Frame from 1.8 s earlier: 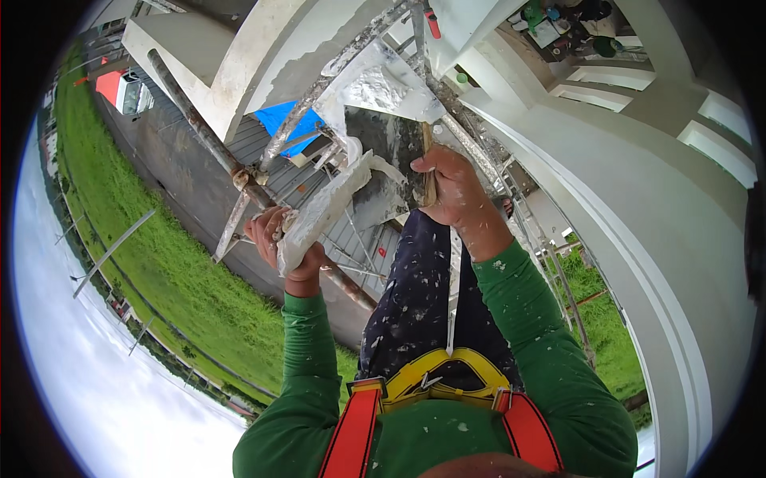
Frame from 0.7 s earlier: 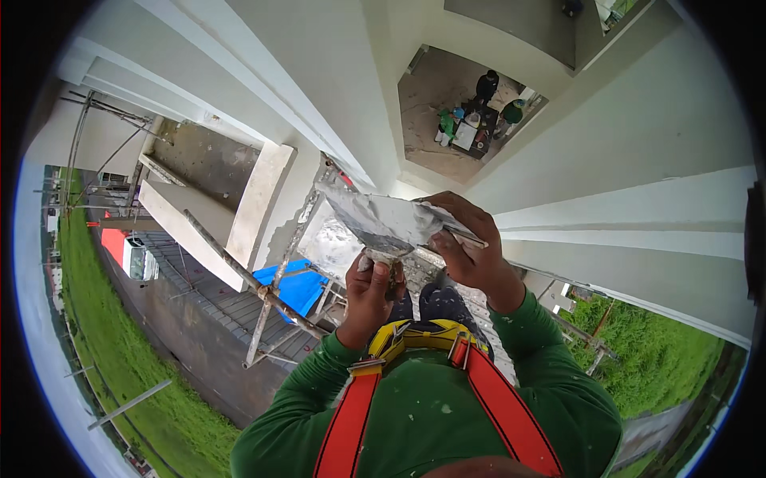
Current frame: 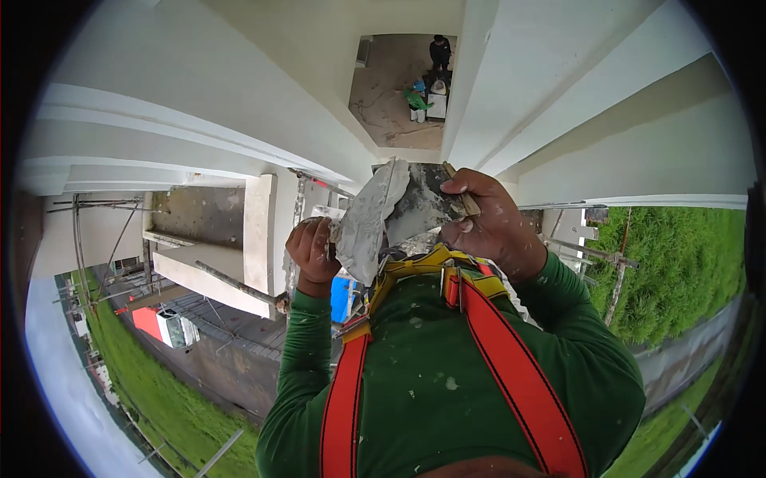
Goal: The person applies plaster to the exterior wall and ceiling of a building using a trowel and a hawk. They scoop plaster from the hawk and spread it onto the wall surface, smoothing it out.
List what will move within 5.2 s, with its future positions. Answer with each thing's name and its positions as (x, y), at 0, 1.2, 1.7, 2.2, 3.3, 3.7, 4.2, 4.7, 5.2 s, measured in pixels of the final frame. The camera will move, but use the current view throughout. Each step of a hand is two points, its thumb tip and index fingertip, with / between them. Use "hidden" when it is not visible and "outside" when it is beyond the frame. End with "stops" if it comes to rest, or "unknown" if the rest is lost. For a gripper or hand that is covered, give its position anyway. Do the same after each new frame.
wide putty knife with handle: (366, 223) (275, 190) (276, 181) (282, 178) (294, 187) (291, 177) (280, 184) (252, 185) (266, 184)
rectangular scraper with wooden grip: (429, 201) (475, 152) (507, 125) (578, 13) (491, 123) (491, 143) (491, 166) (500, 121) (482, 107)
left hand: (338, 232)/(325, 218) (281, 213)/(282, 217) (281, 204)/(283, 206) (287, 202)/(291, 208) (295, 213)/(296, 214) (292, 203)/(295, 208) (281, 212)/(281, 220) (256, 215)/(259, 224) (266, 215)/(267, 223)
right hand: (445, 185)/(434, 182) (489, 157)/(488, 150) (529, 124)/(514, 124) (633, 28)/(603, 17) (513, 124)/(511, 124) (621, 6)/(593, 1) (484, 176)/(495, 168) (477, 138)/(517, 129) (460, 127)/(504, 118)

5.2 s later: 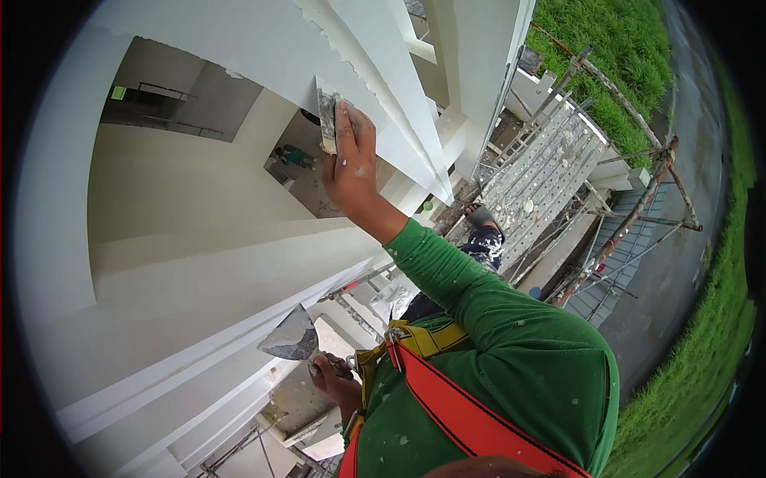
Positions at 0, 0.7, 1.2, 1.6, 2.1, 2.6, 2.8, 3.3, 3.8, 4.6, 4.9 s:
wide putty knife with handle: (293, 338) (292, 334) (287, 331) (288, 333) (292, 330) (297, 322) (300, 320) (292, 322) (301, 324) (303, 314) (304, 321)
rectangular scraper with wooden grip: (327, 116) (336, 75) (304, 54) (358, 137) (383, 140) (293, 35) outside (403, 144) (373, 129) outside (299, 38)
left hand: (317, 358)/(325, 362) (315, 354)/(324, 355) (309, 350)/(319, 352) (310, 350)/(319, 352) (316, 346)/(325, 347) (320, 337)/(332, 337) (323, 334)/(335, 335) (315, 338)/(327, 340) (325, 341)/(335, 342) (324, 327)/(337, 328) (326, 335)/(337, 337)
right hand: (339, 146)/(345, 100) (335, 112)/(342, 62) (309, 99)/(321, 38) (363, 161)/(361, 135) (388, 127)/(385, 126) outside/(305, 6) outside (412, 139)/(410, 141) (379, 117)/(379, 112) outside (331, 50)/(282, 47)

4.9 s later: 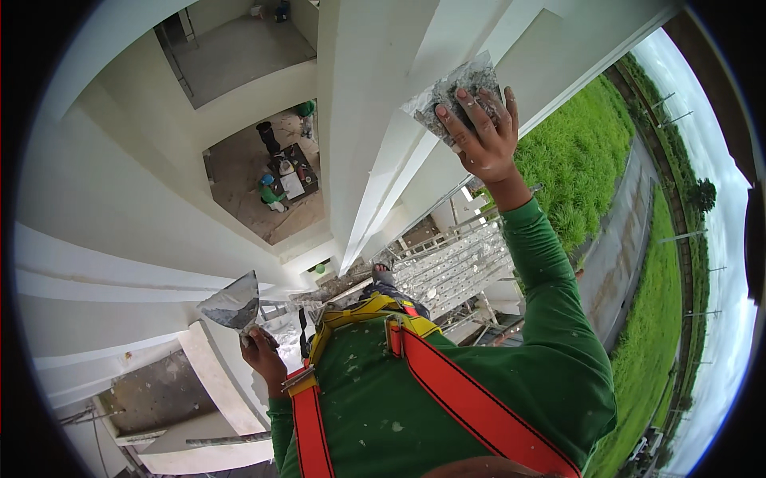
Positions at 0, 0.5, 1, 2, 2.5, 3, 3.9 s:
wide putty knife with handle: (233, 306) (241, 304) (250, 301) (245, 295) (241, 300) (241, 304) (244, 290)
rectangular scraper with wooden grip: (455, 102) (445, 59) (438, 53) outside (405, 110) (395, 169) (400, 96)
left hand: (252, 328)/(260, 335) (258, 327)/(269, 335) (268, 326)/(279, 335) (266, 319)/(276, 325) (262, 323)/(273, 329) (261, 326)/(272, 335) (264, 317)/(273, 324)
right hand: (457, 120)/(449, 99) (450, 91)/(429, 78) (442, 81)/(420, 70) (477, 16)/outside (409, 133)/(396, 103) (398, 186)/(386, 162) (407, 125)/(390, 90)

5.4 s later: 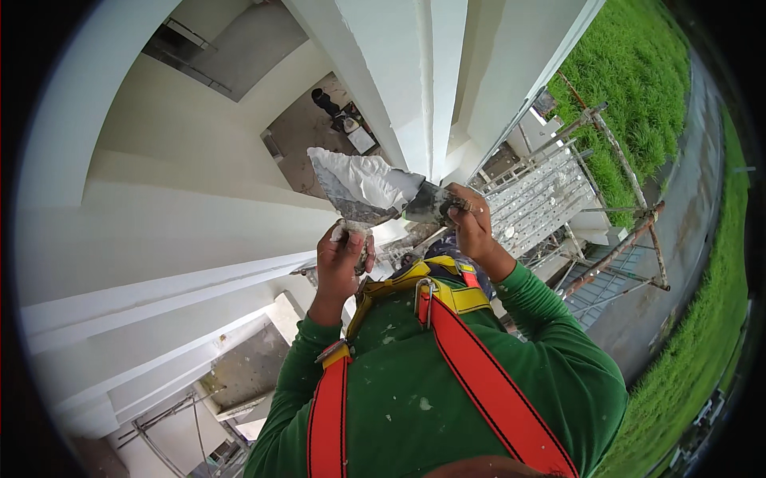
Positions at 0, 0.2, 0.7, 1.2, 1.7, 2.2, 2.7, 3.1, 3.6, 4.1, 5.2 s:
wide putty knife with handle: (359, 194) (348, 205) (335, 218) (291, 258) (314, 234) (305, 273) (304, 294) (312, 288) (310, 279) (328, 231) (278, 275)
rectangular scraper with wooden grip: (429, 203) (453, 182) (399, 237) (413, 153) (388, 249) (428, 177) (416, 185) (413, 181) (410, 162) (406, 131) (368, 167)
left hand: (357, 233)/(362, 236) (350, 244)/(355, 246) (324, 237)/(317, 232) (310, 282)/(308, 268) (319, 262)/(311, 256) (315, 287)/(310, 284) (321, 311)/(321, 316) (327, 306)/(331, 312) (329, 299)/(328, 301) (337, 263)/(341, 269) (293, 295)/(293, 283)
right hand: (454, 210)/(447, 206) (467, 206)/(464, 195) (418, 223)/(401, 221) (453, 164)/(427, 142) (406, 229)/(384, 229) (449, 178)/(435, 169) (424, 186)/(422, 186) (419, 176)/(418, 177) (415, 155)/(415, 155) (422, 132)/(420, 126) (408, 162)/(378, 144)

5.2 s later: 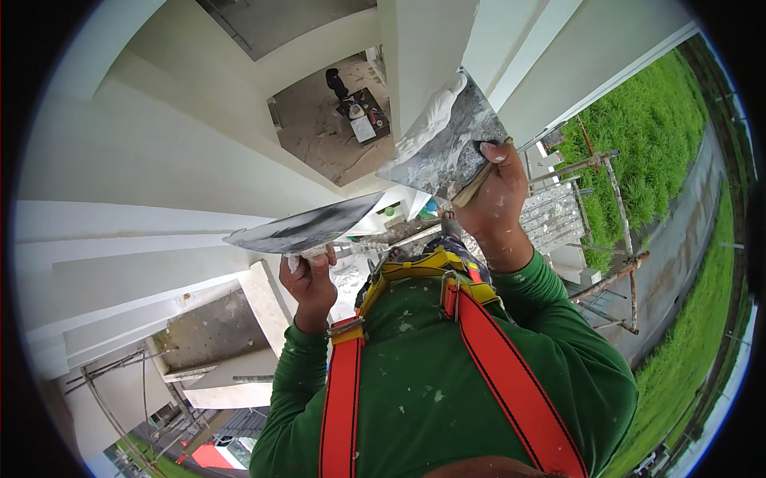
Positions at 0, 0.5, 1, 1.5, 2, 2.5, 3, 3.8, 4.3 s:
wide putty knife with handle: (305, 229) (325, 216) (342, 234) (327, 246) (329, 249) (343, 249) (345, 253) (341, 239) (344, 220)
rectangular scraper with wooden grip: (448, 141) (400, 220) (457, 203) (433, 182) (431, 166) (424, 175) (434, 176) (440, 151) (469, 130)
left hand: (320, 254)/(318, 242) (332, 243)/(319, 235) (324, 252)/(318, 246) (336, 272)/(335, 280) (340, 277)/(338, 286) (354, 275)/(352, 282) (355, 281)/(354, 284) (352, 269)/(348, 268) (351, 250)/(350, 256)
right hand: (489, 149)/(463, 123) (422, 205)/(400, 201) (479, 202)/(457, 192) (438, 186)/(437, 188) (431, 167)/(430, 166) (427, 178)/(425, 178) (437, 180)/(435, 181) (442, 150)/(443, 149) (474, 137)/(472, 133)

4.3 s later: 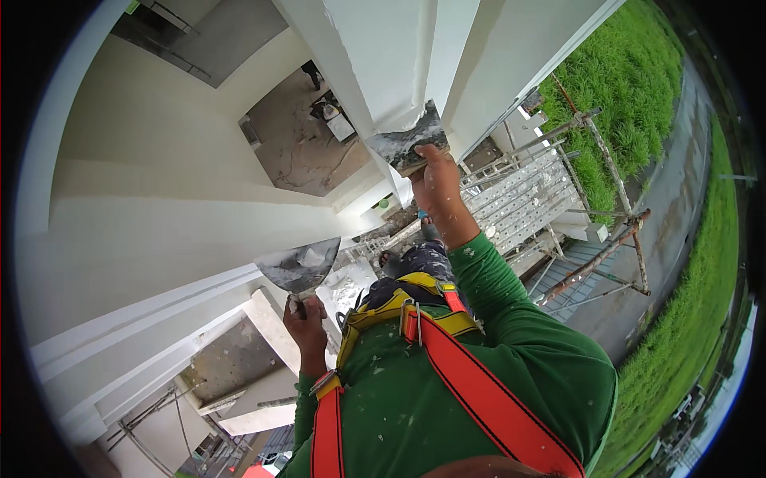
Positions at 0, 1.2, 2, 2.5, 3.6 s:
wide putty knife with handle: (299, 268) (290, 289) (288, 297) (294, 312) (323, 211)
rectangular scraper with wooden grip: (409, 139) (377, 141) (407, 182) (399, 175) (402, 131)
left hand: (312, 296)/(313, 302) (300, 318)/(298, 318) (298, 324)/(298, 327) (305, 335)/(302, 337) (324, 255)/(329, 262)
right hand: (417, 146)/(415, 141) (377, 161)/(393, 130) (408, 183)/(405, 182) (402, 172)/(401, 171) (423, 147)/(414, 122)

